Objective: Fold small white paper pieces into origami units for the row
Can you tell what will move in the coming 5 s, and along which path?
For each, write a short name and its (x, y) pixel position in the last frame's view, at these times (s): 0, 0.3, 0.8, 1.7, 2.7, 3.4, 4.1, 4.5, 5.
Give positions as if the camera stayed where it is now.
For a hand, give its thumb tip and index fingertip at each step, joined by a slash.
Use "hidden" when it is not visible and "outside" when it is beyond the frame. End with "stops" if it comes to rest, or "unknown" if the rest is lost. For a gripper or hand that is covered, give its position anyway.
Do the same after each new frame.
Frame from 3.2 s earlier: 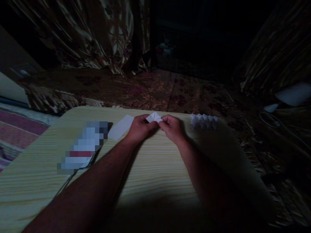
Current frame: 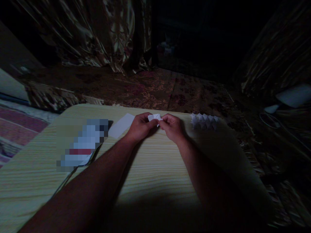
left hand: (159, 121)/(156, 123) (158, 121)/(155, 123) (160, 123)/(161, 120) (156, 118)/(156, 115) (157, 120)/(152, 121) (158, 121)/(157, 121) (156, 118)/(155, 119) (156, 121)/(153, 122) (155, 120)/(153, 122)

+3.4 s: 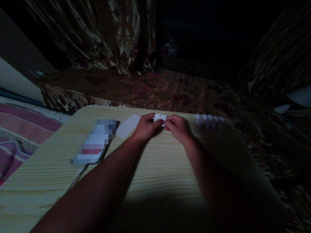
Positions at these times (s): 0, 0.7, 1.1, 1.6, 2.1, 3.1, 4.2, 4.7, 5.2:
small folded white paper: (160, 118) (157, 117) (159, 118) (160, 122) (159, 124) (163, 130) stops
left hand: (163, 122)/(163, 121) (162, 119)/(161, 119) (162, 122)/(159, 123) (161, 121)/(159, 122) (161, 121)/(158, 123) (165, 125)/(162, 128) stops

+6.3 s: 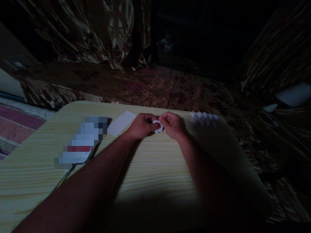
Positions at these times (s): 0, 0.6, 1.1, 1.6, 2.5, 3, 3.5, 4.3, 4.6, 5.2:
small folded white paper: (158, 126) (159, 126) (158, 126) (157, 123) (156, 124) (157, 124) (156, 125) (155, 119) (154, 116) (157, 115)
left hand: (160, 126)/(158, 126) (161, 125)/(158, 125) (160, 124)/(158, 125) (158, 119)/(156, 120) (157, 120)/(156, 120) (157, 120)/(156, 120) (157, 120)/(156, 120) (158, 122)/(157, 122) (157, 119)/(156, 119) (157, 118)/(155, 114)

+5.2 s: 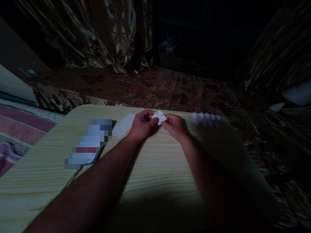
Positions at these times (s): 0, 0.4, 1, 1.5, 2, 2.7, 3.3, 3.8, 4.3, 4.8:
left hand: (160, 119)/(157, 116) (163, 122)/(159, 124) (164, 123)/(158, 126) (165, 123)/(159, 126) (163, 122)/(157, 125) (163, 122)/(157, 124) stops
right hand: (162, 123)/(164, 124) (163, 121)/(165, 123) (163, 121)/(164, 121) (162, 120)/(163, 119) (160, 121)/(159, 118) stops

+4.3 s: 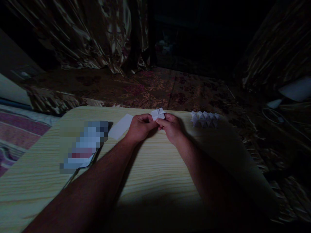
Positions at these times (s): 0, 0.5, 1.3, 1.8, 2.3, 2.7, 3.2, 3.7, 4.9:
left hand: (160, 123)/(155, 124) (161, 123)/(156, 124) (161, 124)/(157, 125) (161, 123)/(158, 123) (154, 119)/(152, 122) (153, 118)/(151, 120) (155, 118)/(153, 115) (157, 122)/(154, 116) (155, 119)/(151, 113)

